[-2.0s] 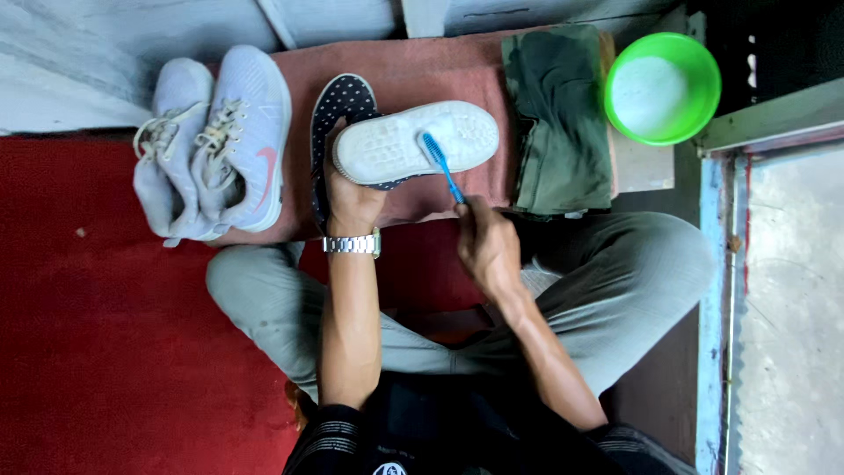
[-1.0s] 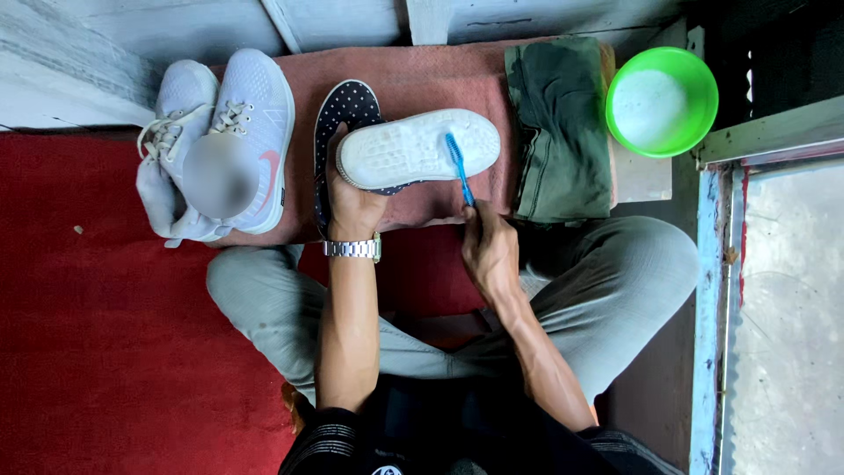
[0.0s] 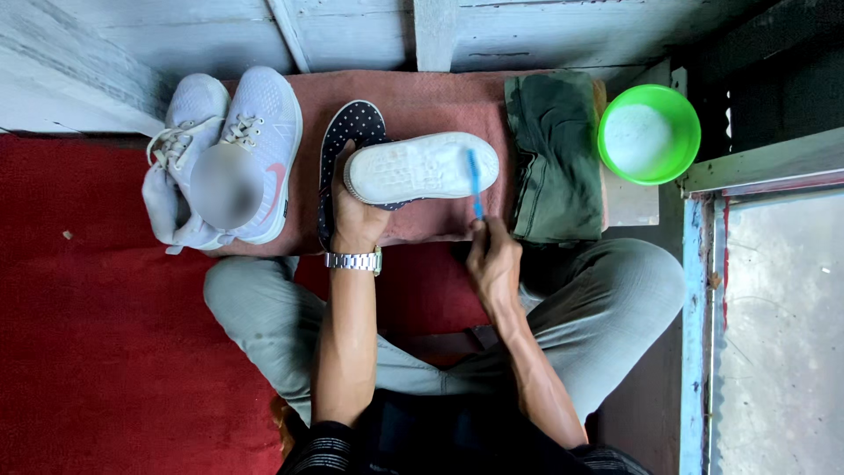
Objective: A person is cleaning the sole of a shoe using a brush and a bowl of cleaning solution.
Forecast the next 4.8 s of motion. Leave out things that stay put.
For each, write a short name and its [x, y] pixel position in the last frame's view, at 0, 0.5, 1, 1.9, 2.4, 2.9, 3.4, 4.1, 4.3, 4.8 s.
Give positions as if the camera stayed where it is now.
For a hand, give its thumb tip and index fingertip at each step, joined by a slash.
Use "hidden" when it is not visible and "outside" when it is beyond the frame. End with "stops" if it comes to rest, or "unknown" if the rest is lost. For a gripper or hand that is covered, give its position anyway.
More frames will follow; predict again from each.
blue toothbrush: [476, 189] [479, 189] [467, 192] [482, 185] [461, 192] [480, 188] [486, 186] [493, 186] [479, 190] [486, 195]
right hand: [477, 225]/[473, 232] [480, 222]/[475, 227] [470, 229]/[464, 233] [485, 223]/[480, 227] [468, 228]/[464, 237] [480, 222]/[475, 229] [482, 222]/[475, 224] [494, 220]/[490, 224] [484, 228]/[481, 234] [486, 232]/[483, 240]

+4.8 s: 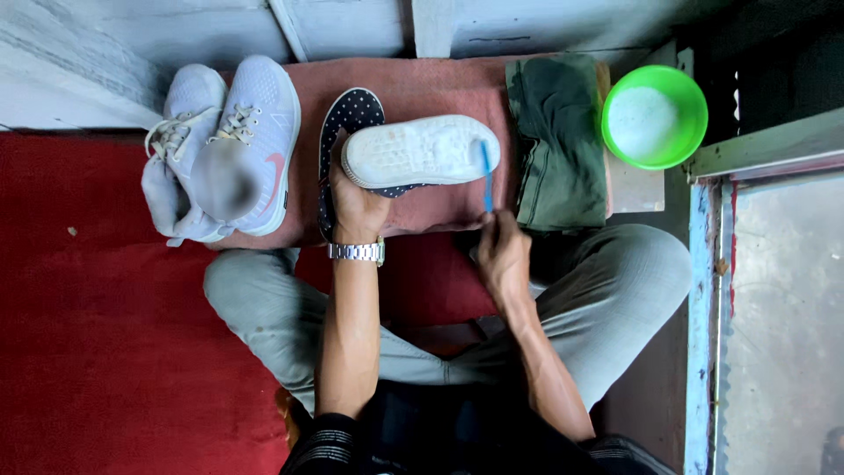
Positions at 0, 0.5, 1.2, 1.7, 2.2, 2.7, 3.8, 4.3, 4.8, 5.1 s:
blue toothbrush: [488, 181] [466, 182] [489, 163] [464, 165] [430, 168] [467, 169] [442, 172] [456, 165] [479, 159] [439, 165]
right hand: [488, 219]/[485, 227] [470, 220]/[467, 224] [491, 199]/[481, 202] [467, 204]/[462, 204] [444, 207]/[439, 217] [474, 209]/[465, 208] [452, 213]/[449, 211] [467, 208]/[459, 203] [481, 198]/[473, 196] [453, 204]/[445, 209]

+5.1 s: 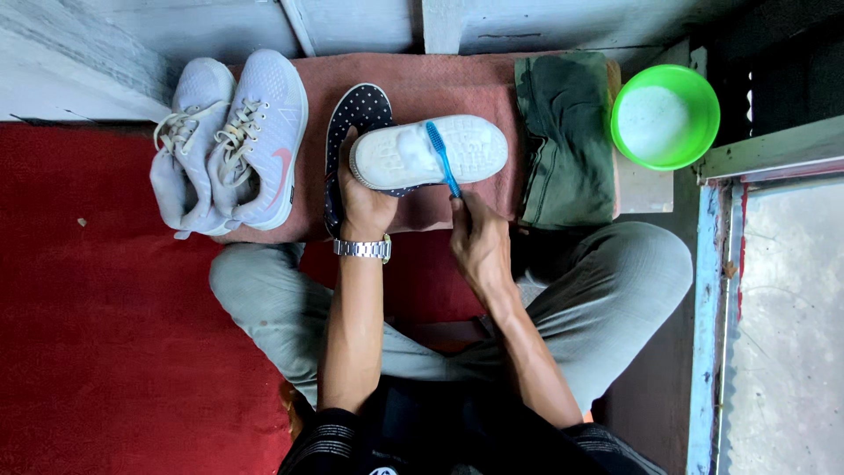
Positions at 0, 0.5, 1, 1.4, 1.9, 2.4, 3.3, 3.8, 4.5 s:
blue toothbrush: [444, 162] [473, 160] [504, 162] [506, 166] [484, 172] [501, 170] [493, 176] [467, 186] [420, 180]
right hand: [458, 202]/[450, 207] [475, 199]/[466, 202] [506, 197]/[499, 203] [505, 203]/[498, 206] [486, 207]/[480, 216] [495, 208]/[489, 215] [495, 213]/[490, 228] [473, 224]/[467, 229] [431, 221]/[425, 221]

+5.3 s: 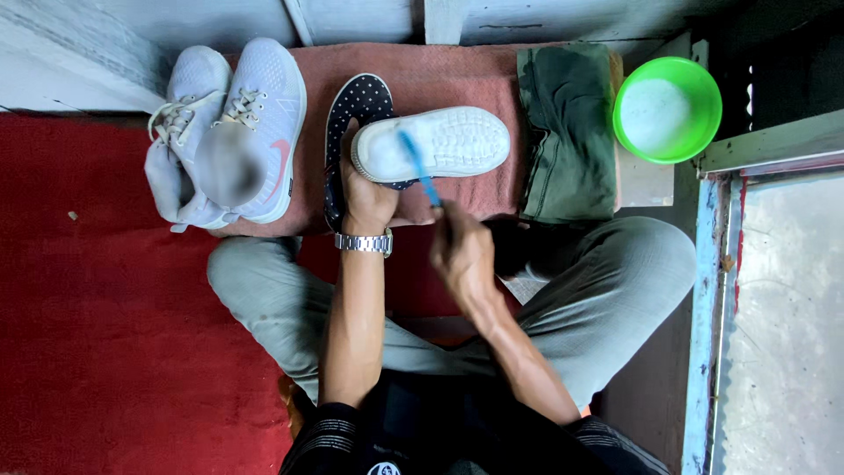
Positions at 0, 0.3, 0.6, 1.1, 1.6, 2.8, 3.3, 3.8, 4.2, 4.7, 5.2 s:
blue toothbrush: [422, 172] [438, 164] [445, 162] [435, 168] [475, 157] [500, 160] [482, 160] [502, 156] [512, 159] [490, 160] [487, 153]
right hand: [437, 215]/[432, 211] [449, 206]/[443, 207] [454, 203]/[446, 205] [445, 210]/[441, 212] [478, 195]/[471, 199] [500, 196]/[490, 202] [485, 195]/[475, 202] [504, 193]/[495, 202] [513, 196]/[506, 202] [492, 196]/[483, 202] [489, 190]/[479, 193]

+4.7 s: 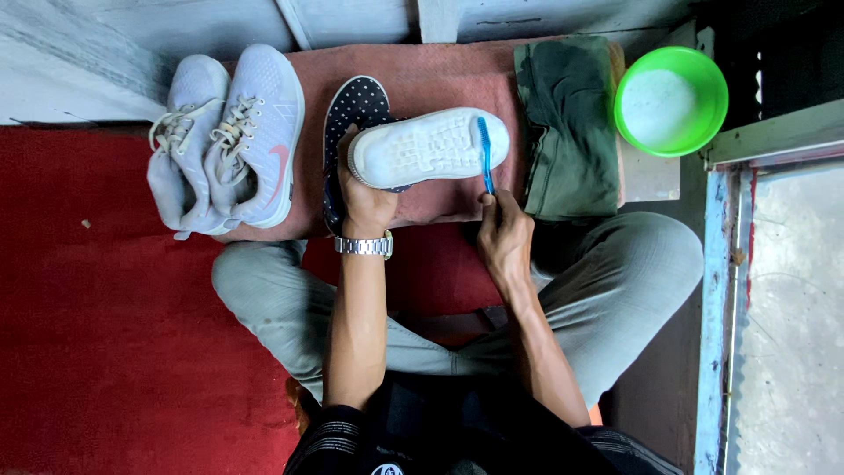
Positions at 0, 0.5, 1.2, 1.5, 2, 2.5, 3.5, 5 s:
blue toothbrush: [487, 158] [483, 151] [440, 159] [424, 163] [393, 182] [421, 162] [398, 184] [407, 167]
right hand: [490, 194]/[482, 200] [486, 189]/[477, 192] [450, 200]/[443, 202] [439, 204]/[432, 204] [416, 218]/[410, 217] [437, 201]/[429, 200] [419, 222]/[412, 223] [423, 209]/[418, 207]

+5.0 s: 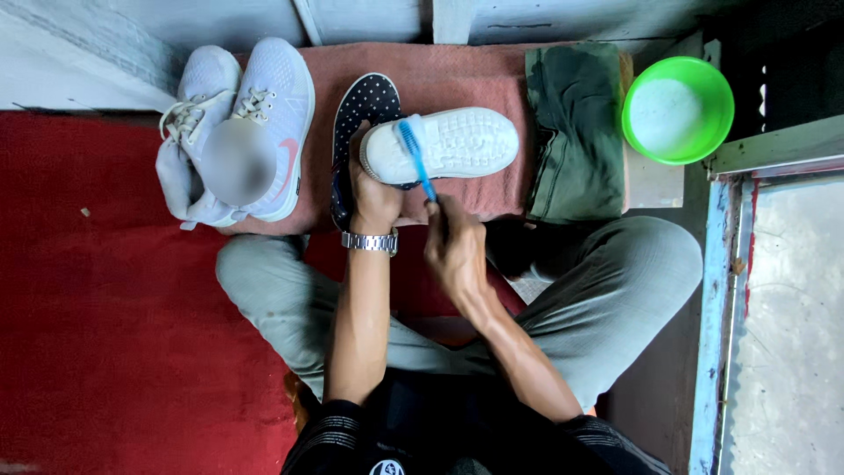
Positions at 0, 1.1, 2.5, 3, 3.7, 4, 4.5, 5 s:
blue toothbrush: [419, 165] [415, 180] [442, 164] [391, 182] [419, 170] [429, 165] [414, 179] [427, 179]
left hand: [359, 131]/[369, 124] [359, 130]/[370, 136] [362, 125]/[371, 131] [371, 129]/[383, 136] [375, 125]/[382, 128] [362, 129]/[369, 129] [369, 135]/[375, 124] [360, 138]/[368, 129]
right hand: [434, 207]/[428, 205] [430, 222]/[426, 225] [451, 207]/[439, 208] [408, 221]/[397, 226] [434, 212]/[429, 212] [441, 208]/[435, 209] [435, 217]/[433, 217] [442, 219]/[437, 214]

